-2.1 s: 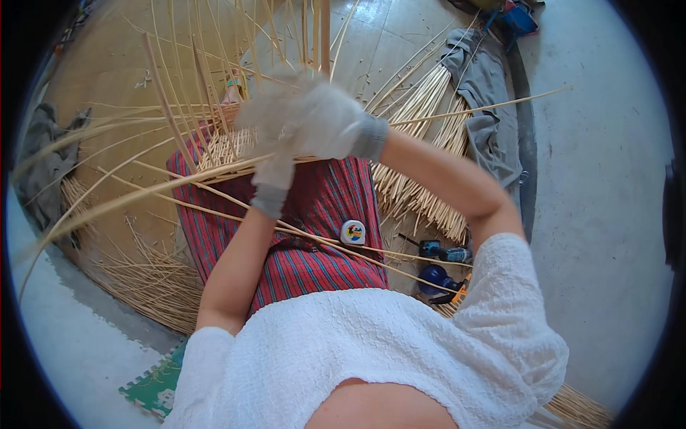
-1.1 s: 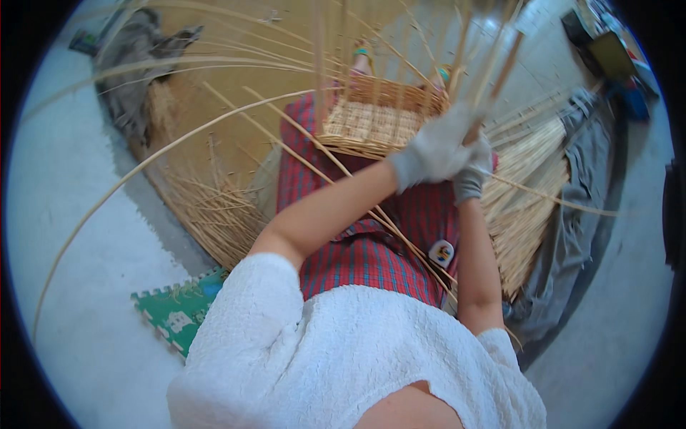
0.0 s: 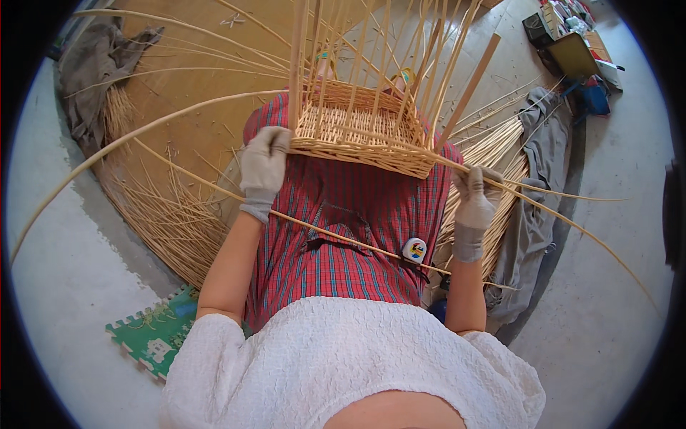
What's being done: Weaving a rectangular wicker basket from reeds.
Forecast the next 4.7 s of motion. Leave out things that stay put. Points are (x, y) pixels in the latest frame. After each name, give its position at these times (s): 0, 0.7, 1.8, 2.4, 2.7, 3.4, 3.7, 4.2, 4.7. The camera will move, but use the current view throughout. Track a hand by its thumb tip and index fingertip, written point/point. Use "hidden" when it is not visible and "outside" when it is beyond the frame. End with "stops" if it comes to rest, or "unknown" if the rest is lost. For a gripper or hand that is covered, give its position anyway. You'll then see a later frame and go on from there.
long pale reed: (472, 172) (474, 164) (494, 151) (502, 198) (505, 178) stops
long pale reed: (316, 228) (316, 228) (316, 228) (316, 228) (388, 232) (449, 180) (469, 177) (454, 187) (472, 169)
left hand: (304, 142)/(299, 140) (351, 144)/(350, 150) (394, 148)/(389, 150) (386, 166)/(388, 143) (336, 230)/(337, 221) (308, 177)/(307, 174) (278, 155)/(280, 150) (288, 147)/(286, 129) (331, 140)/(328, 145)
right hand: (477, 169)/(477, 168) (434, 153)/(440, 149) (440, 150)/(452, 144) (445, 194)/(440, 184) (401, 261)/(413, 244) (441, 173)/(441, 167) (461, 174)/(459, 172) (451, 187)/(455, 185) (442, 163)/(446, 161)

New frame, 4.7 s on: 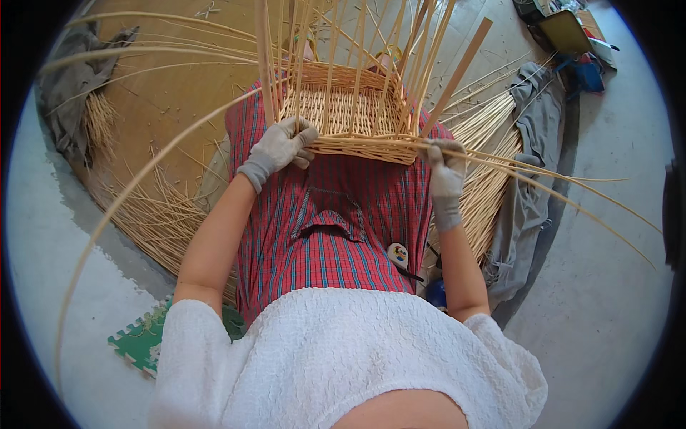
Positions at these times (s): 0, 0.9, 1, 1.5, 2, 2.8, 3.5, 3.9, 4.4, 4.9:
long pale reed: (466, 157) (450, 111) (448, 121) (361, 39) (464, 144) (415, 65) hidden hidden hidden hidden
left hand: (315, 127)/(313, 132) (324, 119)/(312, 133) (323, 116)/(311, 129) (360, 123)/(360, 131) (366, 115)/(351, 109) (401, 118)/(390, 123) (350, 117)/(366, 102) (321, 141)/(345, 110) (335, 160)/(337, 129) (356, 190)/(369, 185)
right hand: (433, 145)/(438, 142) (385, 146)/(376, 140) (385, 143)/(383, 138) (380, 80)/(387, 48) (419, 144)/(413, 139) (443, 77)/(447, 51) (386, 123)/(389, 112) (397, 127)/(401, 125) (424, 208)/(425, 207) (449, 212)/(444, 212)

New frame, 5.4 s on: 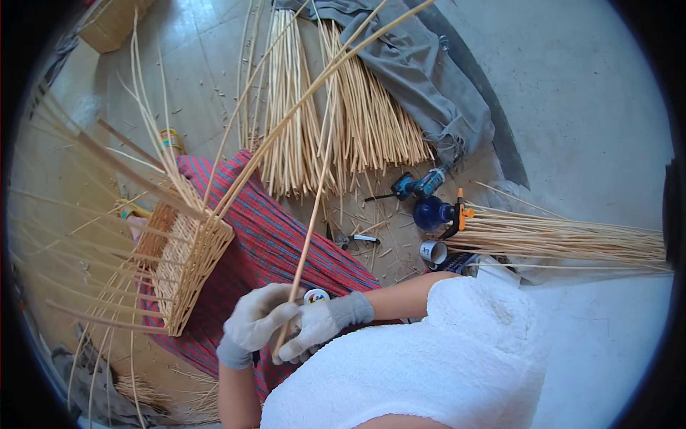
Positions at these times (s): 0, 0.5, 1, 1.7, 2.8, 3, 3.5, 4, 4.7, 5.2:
rectangular wicker basket: (184, 263) (184, 263) (184, 263) (173, 263) (179, 242) (179, 241) (186, 225) (181, 249) (177, 251) (175, 255)
long pale reed: (319, 193) (366, 364) (295, 400) (292, 404) (251, 245) (294, 303) (66, 222) (129, 230) (259, 205) (116, 239)
left hand: (290, 312)/(293, 296) (176, 370)/(163, 361) (161, 350)/(152, 329) (136, 319)/(157, 309) (184, 295)/(169, 298) (178, 293)/(169, 298) (177, 286)/(175, 294) (177, 287)/(173, 295) (161, 295)/(164, 301) (182, 271)/(192, 269)
right hand: (286, 356)/(282, 359) (248, 426)/(234, 419) outside (244, 397)/(239, 394) (203, 286)/(208, 289) (197, 324)/(190, 328) (83, 267)/(75, 244) (124, 273)/(140, 280) (208, 243)/(200, 233) (125, 246)/(99, 233)

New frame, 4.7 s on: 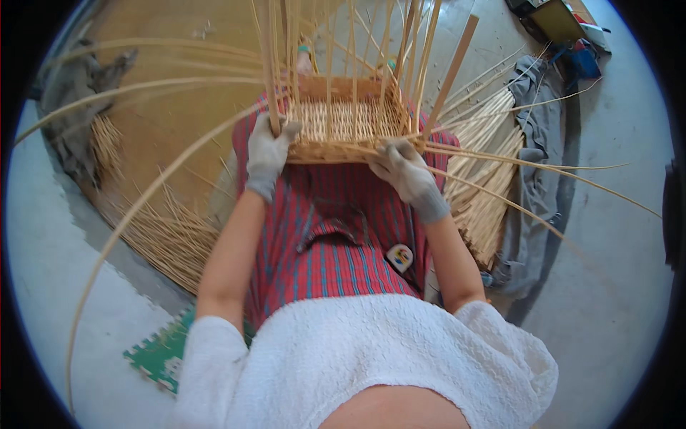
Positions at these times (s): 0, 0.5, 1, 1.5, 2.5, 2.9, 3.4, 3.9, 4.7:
rectangular wicker basket: (343, 120) (332, 119) (347, 118) (339, 120) (337, 127) (321, 125) (290, 137) (289, 141) (339, 122)
long pale reed: (456, 179) (350, 56) (471, 142) (487, 146) hidden hidden hidden hidden hidden
long pale reed: hidden hidden hidden hidden hidden hidden hidden (493, 175) (409, 273)
left hand: (294, 121)/(281, 126) (337, 134)/(333, 141) (346, 121)/(338, 125) (376, 136)/(374, 134) (277, 102)/(263, 85) (210, 91)/(236, 115) (190, 120)/(203, 111) (189, 137)/(188, 124) (274, 216)/(263, 205)
right hand: (393, 150)/(393, 139) (367, 71)/(368, 39) (428, 135)/(418, 129) (428, 143)/(439, 140) (441, 170)/(435, 164) (426, 232)/(425, 229) (446, 185)/(446, 184) (475, 193)/(476, 191) (334, 249)/(331, 250)

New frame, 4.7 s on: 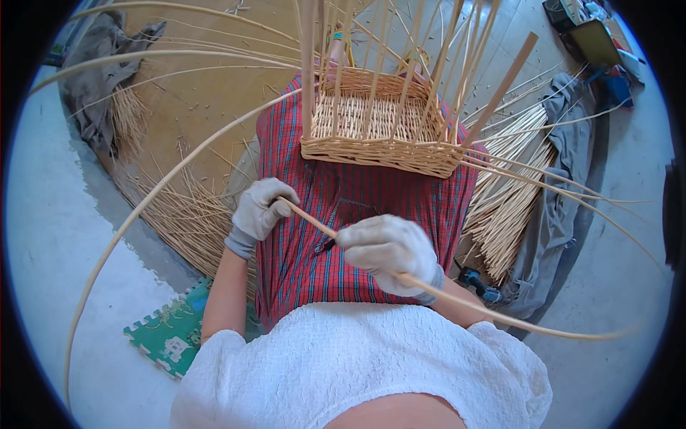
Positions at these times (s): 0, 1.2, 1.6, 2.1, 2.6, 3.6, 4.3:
rectangular wicker basket: (381, 123) (372, 119) (383, 120) (381, 122) (384, 120) (376, 121) (398, 131)
small white tape measure: (419, 263) (419, 263) (419, 263) (419, 263) (419, 263) (419, 263) (435, 194)
long pale reed: (429, 289) (383, 31) (516, 159) (536, 151) (549, 168) (492, 51) hidden
left hand: (298, 210)/(288, 196) (351, 128)/(349, 141) (357, 129)/(347, 140) (391, 122)/(385, 123) (400, 132)/(397, 134) (432, 123)/(421, 131) (438, 206)/(440, 179)
right hand: (358, 255)/(354, 256) (375, 61)/(383, 22) (467, 157)/(457, 138) (458, 151)/(473, 147) (495, 167)/(485, 153) (486, 84)/(510, 49) (456, 160)/(441, 154)

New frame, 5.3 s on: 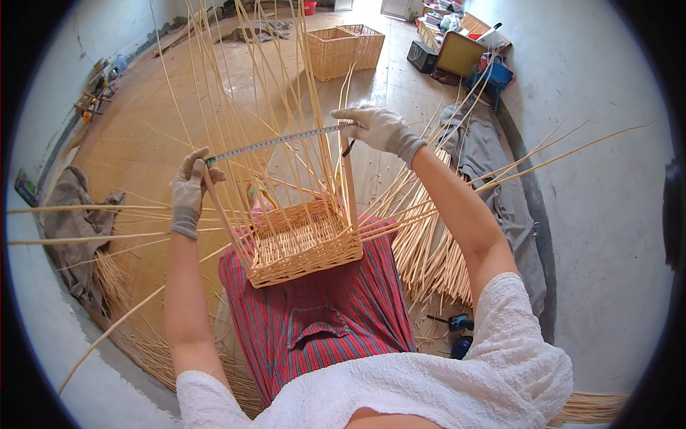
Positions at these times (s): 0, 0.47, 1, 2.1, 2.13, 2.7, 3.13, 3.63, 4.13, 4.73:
rectangular wicker basket: (302, 241) (302, 241) (302, 241) (301, 242) (302, 244) (293, 245) (308, 241) (311, 241) (314, 241) (289, 256)
long pale reed: hidden hidden hidden (397, 201) (397, 211) (439, 211) (247, 262) (334, 150) hidden hidden
left hand: (199, 159)/(205, 151) (195, 157)/(201, 148) (197, 156)/(203, 147) (346, 252)/(343, 216) (345, 253)/(342, 217) (345, 259)/(345, 212) (288, 239)/(291, 232) (342, 154)/(330, 135) (277, 274)/(275, 244) (270, 270)/(265, 252)
right hand: (351, 129)/(340, 117) (348, 134)/(345, 117) (358, 122)/(348, 112) (394, 203)/(396, 198) (393, 209)/(397, 208) (414, 226)/(414, 217) (336, 220)/(348, 198) (335, 218)/(345, 213) (352, 243)/(358, 230) (427, 286)/(425, 287)

